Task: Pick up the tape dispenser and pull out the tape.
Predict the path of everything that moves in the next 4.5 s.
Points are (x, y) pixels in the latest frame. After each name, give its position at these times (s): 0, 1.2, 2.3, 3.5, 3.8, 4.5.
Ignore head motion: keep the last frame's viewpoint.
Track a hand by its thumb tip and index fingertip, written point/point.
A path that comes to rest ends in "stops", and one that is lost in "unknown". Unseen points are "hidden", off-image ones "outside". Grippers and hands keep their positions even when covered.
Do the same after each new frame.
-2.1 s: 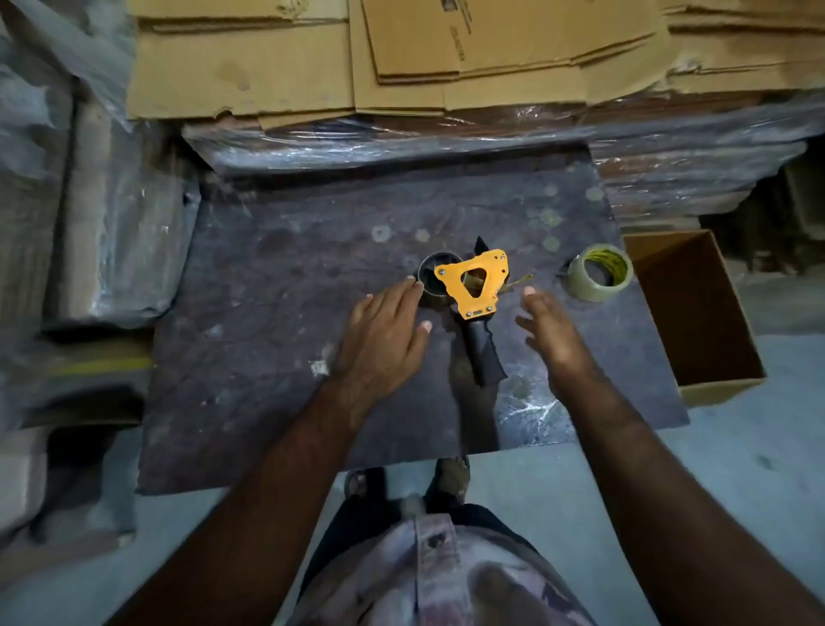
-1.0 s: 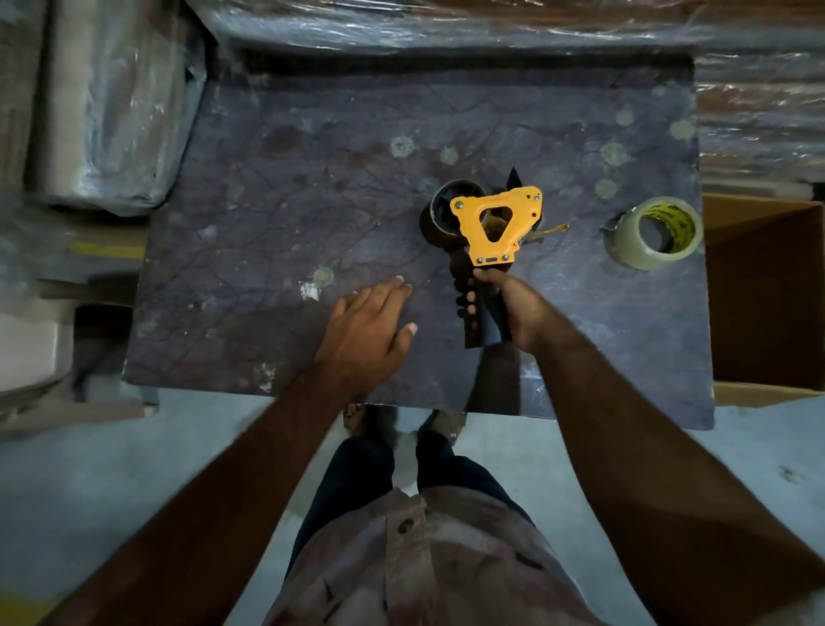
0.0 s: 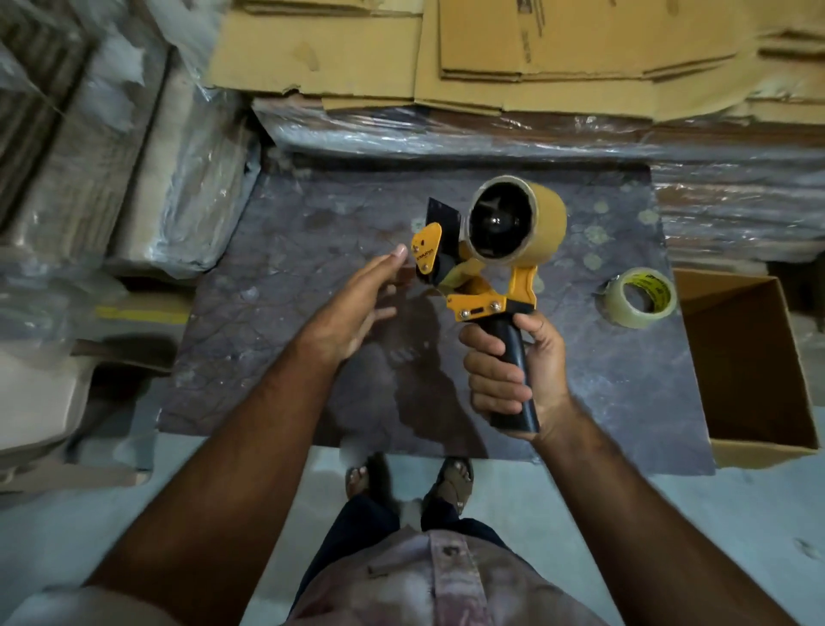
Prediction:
yellow and black tape dispenser: (490, 299) (400, 247) (392, 292) (518, 289) (512, 291) (496, 329)
thin brown tape roll: (516, 221) (424, 196) (400, 239) (558, 238) (552, 238) (514, 253)
left hand: (409, 250)/(423, 261) (330, 184)/(339, 187) (346, 217)/(340, 197) (474, 291)/(448, 290) (469, 297)/(445, 300) (527, 293)/(502, 203)
right hand: (499, 319)/(490, 348) (384, 275)/(394, 290) (382, 326)/(395, 344) (492, 319)/(507, 335) (489, 322)/(506, 337) (485, 361)/(485, 365)

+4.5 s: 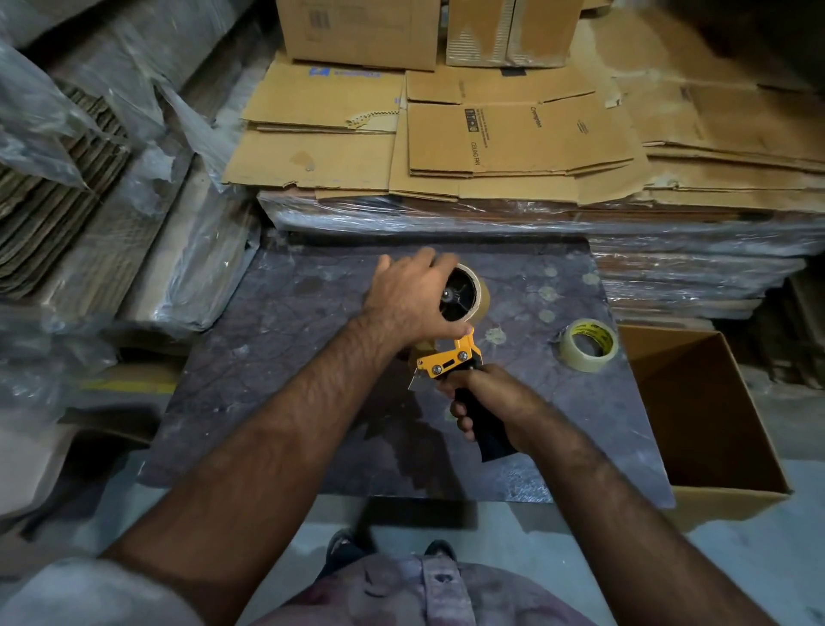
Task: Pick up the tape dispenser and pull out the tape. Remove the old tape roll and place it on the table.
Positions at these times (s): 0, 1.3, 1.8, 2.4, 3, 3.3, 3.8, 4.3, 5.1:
yellow and black tape dispenser: (449, 358) (444, 392) (439, 398) (441, 409) (443, 406) (440, 404) (443, 397) stops
thin brown tape roll: (459, 296) (454, 356) (455, 355) (456, 369) (458, 368) (462, 361) (464, 335) (476, 300) (487, 278)
left hand: (472, 328)/(450, 260) (433, 381)/(427, 347) (434, 347)/(437, 338) (447, 350)/(436, 349) (445, 351)/(432, 340) (448, 343)/(438, 329) (449, 306)/(445, 316) (459, 240)/(472, 275) (467, 302)/(469, 322)
right hand: (443, 388)/(443, 391) (461, 386)/(483, 380) (446, 367)/(474, 333) (462, 359)/(470, 365) (465, 363)/(482, 368) (467, 359)/(485, 361) (460, 329)/(480, 332) (455, 322)/(490, 270) (516, 306)/(548, 279)

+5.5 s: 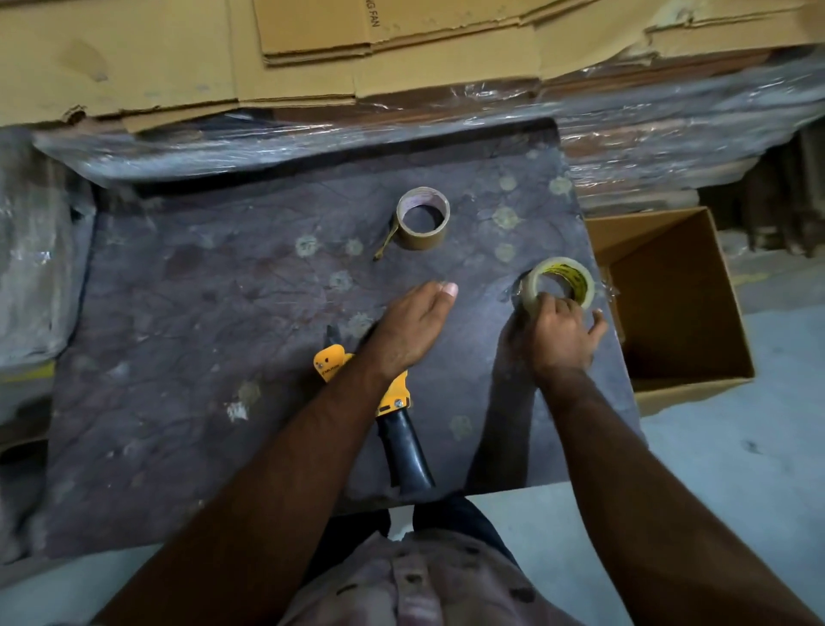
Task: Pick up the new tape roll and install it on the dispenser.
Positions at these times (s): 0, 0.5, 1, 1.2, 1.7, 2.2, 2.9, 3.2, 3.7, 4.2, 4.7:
clear tape roll with yellow core: (558, 288) (406, 269) (348, 271) (327, 273) (329, 348) (338, 348) (386, 334) (386, 339) (384, 333) (388, 332) (388, 328)
left hand: (450, 289)/(447, 305) (393, 307)/(360, 259) (294, 263)/(286, 268) (249, 267)/(244, 273) (199, 351)/(214, 351) (225, 356)/(221, 358) (390, 376)/(360, 318) (381, 375)/(354, 315) (364, 369)/(347, 308) (368, 362)/(351, 302) (367, 356)/(353, 298)
right hand: (549, 327)/(543, 302) (401, 316)/(397, 277) (344, 311)/(329, 266) (281, 304)/(313, 297) (270, 404)/(300, 375) (301, 394)/(323, 364) (382, 383)/(380, 299) (384, 387)/(386, 300) (386, 380)/(382, 291) stops

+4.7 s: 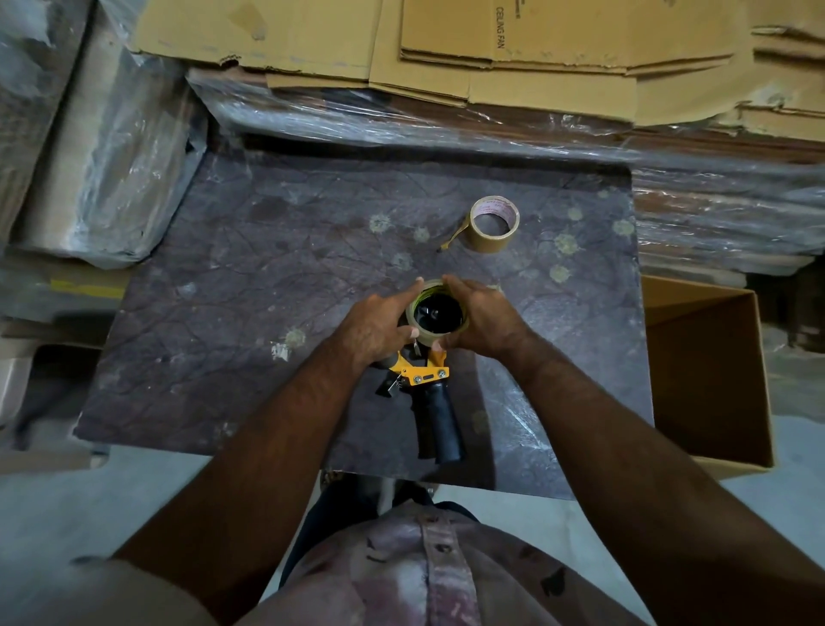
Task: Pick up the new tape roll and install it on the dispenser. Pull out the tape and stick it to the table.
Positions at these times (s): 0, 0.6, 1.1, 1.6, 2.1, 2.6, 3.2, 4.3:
yellow and black tape dispenser: (424, 372) (434, 389) (432, 375) (435, 375) (430, 370) (428, 369) (392, 237) (271, 214)
clear tape roll with yellow core: (438, 312) (433, 331) (433, 318) (437, 320) (437, 319) (436, 322) (431, 162) (345, 141)
left hand: (417, 329)/(418, 274) (408, 345)/(419, 296) (407, 319)/(418, 281) (407, 378)/(393, 316) (394, 367)/(375, 317) (382, 385)/(379, 315) (366, 209)/(358, 147) (288, 165)/(271, 160)
right hand: (435, 352)/(448, 278) (423, 367)/(449, 299) (420, 351)/(457, 288) (438, 357)/(452, 282) (492, 364)/(463, 386) (429, 391)/(427, 404) (370, 272)/(375, 287) (262, 246)/(262, 273)

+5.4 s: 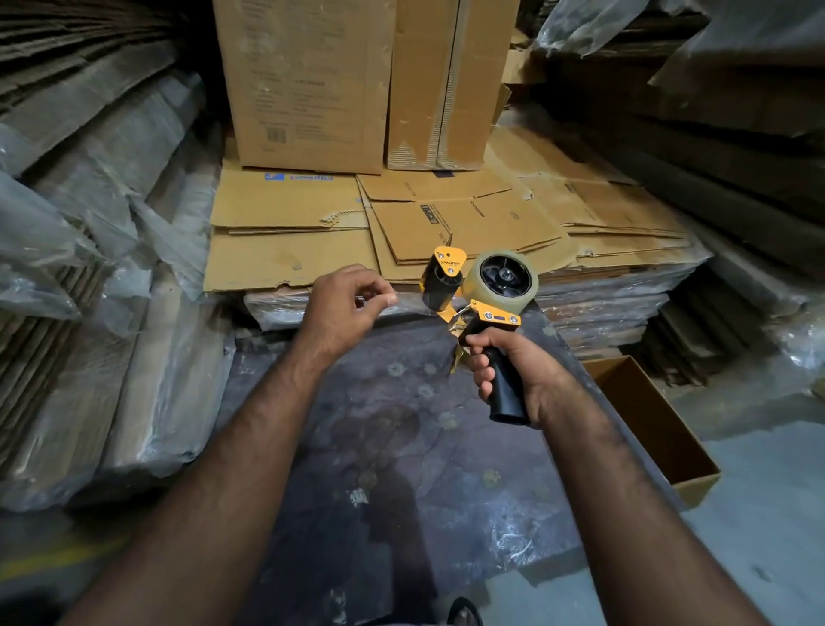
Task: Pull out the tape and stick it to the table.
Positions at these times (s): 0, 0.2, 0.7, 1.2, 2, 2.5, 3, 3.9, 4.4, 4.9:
yellow and black tape dispenser: (485, 315) (488, 315) (498, 312) (490, 301) (475, 305) (472, 314) (470, 311) (480, 347) (501, 368) (522, 382)
clear tape roll with yellow core: (500, 283) (502, 281) (517, 279) (506, 264) (487, 265) (483, 275) (485, 273) (495, 285) (454, 370) (479, 392)
left hand: (394, 298)/(391, 298) (398, 275)/(396, 277) (407, 278)/(405, 277) (395, 253)/(392, 253) (400, 238)/(398, 238) (400, 255)/(388, 246) (442, 334)/(417, 247) (391, 277)/(398, 285) (458, 321)/(456, 344) (514, 351)/(485, 377)
right hand: (464, 343)/(479, 350) (470, 344)/(486, 351) (477, 339)/(494, 347) (468, 330)/(485, 339) (454, 339)/(472, 348) (450, 349)/(467, 357) (447, 342)/(461, 350) (474, 368)/(473, 388) (495, 403)/(523, 407) (523, 415)/(553, 404)

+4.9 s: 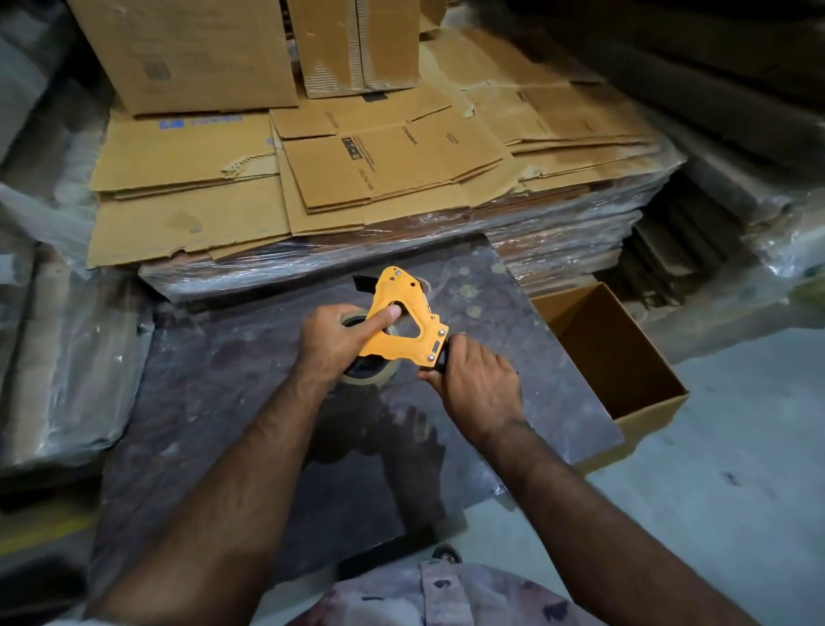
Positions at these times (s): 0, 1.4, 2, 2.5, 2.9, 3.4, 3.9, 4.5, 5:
yellow and black tape dispenser: (415, 338) (482, 320) (520, 359) (547, 405) (589, 473) (599, 483) (600, 487) (612, 502) (622, 537)
clear tape roll with yellow core: (365, 355) (496, 263) (547, 297) (536, 358) (596, 434) (594, 448) (591, 452) (607, 465) (641, 489)
left hand: (397, 305)/(373, 336) (417, 315)/(446, 343) (440, 325)/(447, 311) (477, 356)/(490, 353) (528, 395)/(525, 390) (538, 389)/(535, 382) (535, 394)/(529, 391) (547, 422)/(550, 401) (567, 444)/(551, 397)
right hand: (418, 374)/(455, 358) (508, 306)/(489, 359) (538, 356)/(514, 378) (561, 401)/(563, 454) (614, 471)/(605, 517) (625, 487)/(614, 516) (630, 486)/(622, 524) (643, 502)/(632, 536) (655, 536)/(634, 578)

